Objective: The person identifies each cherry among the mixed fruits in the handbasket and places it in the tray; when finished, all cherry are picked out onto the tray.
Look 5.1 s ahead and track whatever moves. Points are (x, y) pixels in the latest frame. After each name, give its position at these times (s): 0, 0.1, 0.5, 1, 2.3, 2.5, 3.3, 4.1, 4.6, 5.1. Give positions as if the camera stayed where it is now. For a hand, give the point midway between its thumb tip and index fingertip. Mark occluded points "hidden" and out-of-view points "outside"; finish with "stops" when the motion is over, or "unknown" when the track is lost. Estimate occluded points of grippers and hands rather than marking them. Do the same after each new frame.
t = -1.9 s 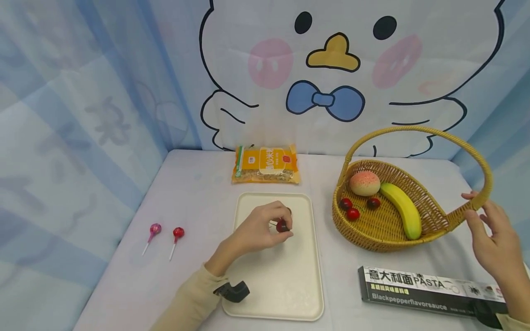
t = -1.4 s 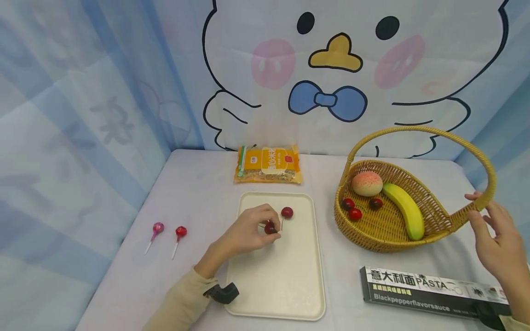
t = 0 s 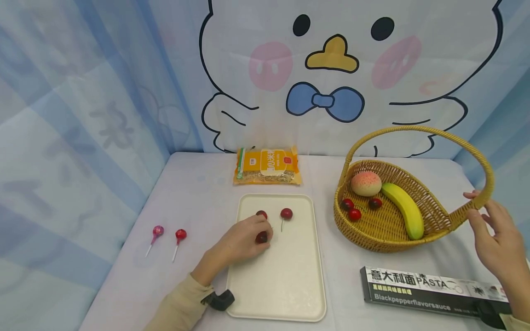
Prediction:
left hand: (271, 241) (272, 241) (272, 237) (277, 226) (336, 213) (346, 213) (375, 216) (383, 213) (381, 214) (377, 220)

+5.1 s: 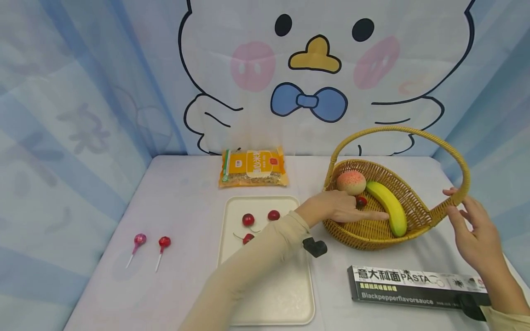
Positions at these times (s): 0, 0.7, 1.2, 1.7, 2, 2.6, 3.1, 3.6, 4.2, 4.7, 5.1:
bright red cherry: hidden (343, 211) (337, 210) (332, 213) (326, 216) (313, 218) (300, 220) (286, 222) (276, 224) (275, 227) (274, 232)
left hand: (363, 219) (346, 222) (347, 219) (342, 223) (335, 225) (323, 226) (311, 228) (298, 230) (287, 232) (285, 235) (285, 239)

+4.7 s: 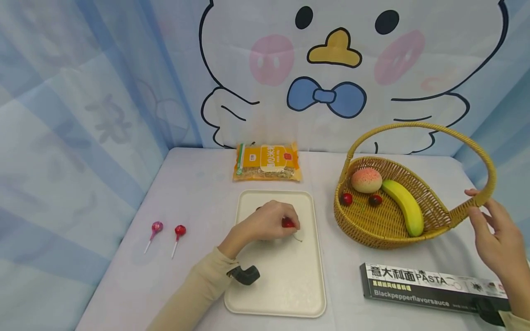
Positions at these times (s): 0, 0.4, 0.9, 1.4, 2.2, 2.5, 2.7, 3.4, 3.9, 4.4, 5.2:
bright red cherry: (288, 222) (288, 227) (287, 231) hidden hidden (282, 233) stops
left hand: (298, 230) (297, 234) (295, 238) (296, 237) (309, 226) (321, 222) (328, 220) (357, 212) (371, 212) (373, 214) (378, 210)

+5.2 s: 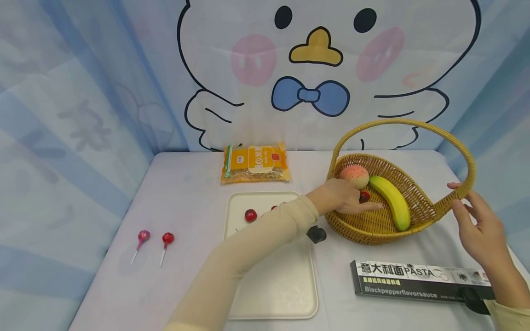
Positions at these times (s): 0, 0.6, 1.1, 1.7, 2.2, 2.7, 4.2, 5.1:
red cherry: hidden hidden (342, 207) (340, 206) (320, 207) (305, 211) (270, 233) (248, 247)
left hand: (366, 207) (355, 211) (344, 216) (346, 216) (331, 218) (318, 221) (286, 239) (263, 253)

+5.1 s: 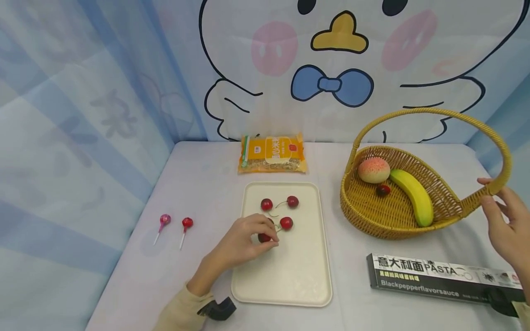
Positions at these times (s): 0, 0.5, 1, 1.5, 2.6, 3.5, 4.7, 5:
red cherry: (264, 236) (261, 246) (260, 249) (259, 246) stops
left hand: (279, 242) (274, 251) (273, 253) (276, 245) (321, 226) (380, 204) (414, 200) (411, 202)

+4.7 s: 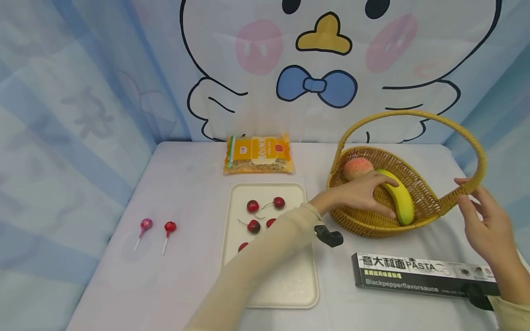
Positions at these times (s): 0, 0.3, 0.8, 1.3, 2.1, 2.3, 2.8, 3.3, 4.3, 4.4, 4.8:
dark red cherry: hidden hidden hidden (373, 200) (373, 187) (370, 185) (365, 187) (325, 185) (273, 217) (273, 219) (272, 237)
left hand: (396, 200) (393, 201) (385, 200) (376, 206) (386, 195) (385, 193) (376, 192) (335, 190) (281, 219) (280, 223) (281, 240)

